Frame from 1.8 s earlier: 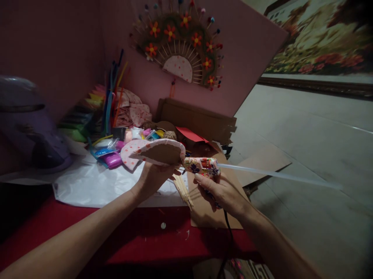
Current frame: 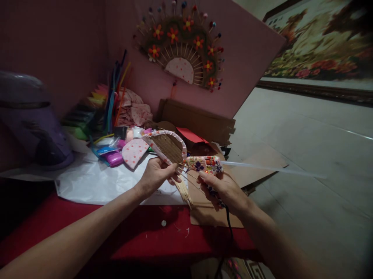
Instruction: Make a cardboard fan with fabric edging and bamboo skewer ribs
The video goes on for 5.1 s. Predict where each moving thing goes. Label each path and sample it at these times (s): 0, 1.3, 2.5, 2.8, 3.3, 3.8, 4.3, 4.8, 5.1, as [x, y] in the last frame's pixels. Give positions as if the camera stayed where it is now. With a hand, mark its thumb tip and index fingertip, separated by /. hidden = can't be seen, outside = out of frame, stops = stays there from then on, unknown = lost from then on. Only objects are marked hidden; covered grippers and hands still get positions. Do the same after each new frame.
cardboard semicircle fan with pink fabric edging and skewer ribs: [167, 147] [167, 147] [167, 146] [167, 146] [164, 146] [163, 146] [139, 133] [147, 135] [141, 132]
floral patterned hot glue gun: [207, 167] [207, 167] [206, 169] [206, 169] [207, 168] [208, 164] [212, 170] [215, 175] [216, 175]
left hand: [180, 164]/[179, 168] [179, 164]/[177, 169] [180, 165]/[178, 169] [180, 165]/[176, 169] [179, 163]/[177, 167] [178, 162]/[176, 167] [160, 146]/[159, 150] [164, 148]/[163, 152] [155, 144]/[158, 147]
right hand: [200, 172]/[199, 184] [200, 172]/[199, 184] [198, 173]/[199, 187] [199, 173]/[199, 186] [200, 173]/[197, 182] [205, 167]/[199, 175] unknown

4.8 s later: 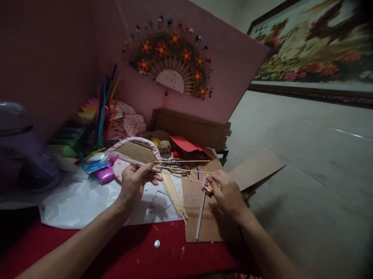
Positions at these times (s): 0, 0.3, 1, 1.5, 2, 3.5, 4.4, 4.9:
cardboard semicircle fan with pink fabric edging and skewer ribs: [136, 152] [131, 150] [148, 160] stops
left hand: [154, 164]/[154, 168] [145, 160]/[148, 163] [159, 171]/[161, 171] [160, 171]/[164, 172] [162, 171]/[164, 172] [163, 171]/[166, 173] [166, 170]/[168, 170] [167, 168]/[169, 167]
right hand: [209, 179]/[205, 180] [188, 166]/[186, 163] [177, 174]/[179, 166] [179, 174]/[178, 172] [179, 175]/[178, 172] [175, 177]/[174, 171] [169, 168]/[173, 171] [172, 164]/[177, 165]

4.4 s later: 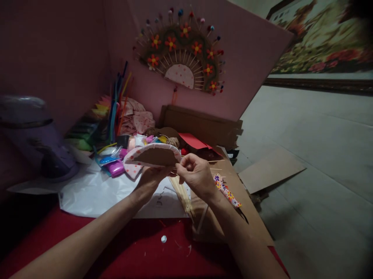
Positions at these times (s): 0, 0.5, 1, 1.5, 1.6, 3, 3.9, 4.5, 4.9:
left hand: [174, 166]/[175, 166] [174, 164]/[177, 164] [175, 165]/[178, 163] [171, 165]/[176, 165] [171, 165]/[177, 165] [171, 164]/[174, 172] [171, 166]/[174, 173] stops
right hand: [177, 164]/[181, 167] [180, 160]/[185, 162] [185, 158]/[189, 163] [187, 171]/[187, 172] [186, 172]/[185, 168] [186, 170]/[182, 166] [184, 170]/[180, 168] [184, 170]/[182, 171] [184, 171]/[181, 171]

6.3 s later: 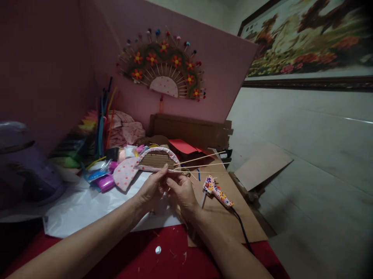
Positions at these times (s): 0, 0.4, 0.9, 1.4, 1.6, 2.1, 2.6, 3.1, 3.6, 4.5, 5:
cardboard semicircle fan with pink fabric edging and skewer ribs: [157, 160] [162, 161] [158, 167] [159, 168] [159, 168] [154, 171] stops
left hand: [169, 166]/[175, 169] [173, 166]/[175, 176] [170, 172]/[173, 182] [168, 173]/[170, 185] [167, 173]/[170, 185] [168, 175]/[170, 187] [166, 175]/[168, 187] [165, 174]/[167, 185] [168, 176]/[171, 180] stops
right hand: [167, 177]/[165, 173] [169, 174]/[167, 177] [169, 174]/[167, 180] [170, 174]/[168, 180] [169, 175]/[167, 181] [166, 178]/[165, 184] [164, 180]/[163, 186] stops

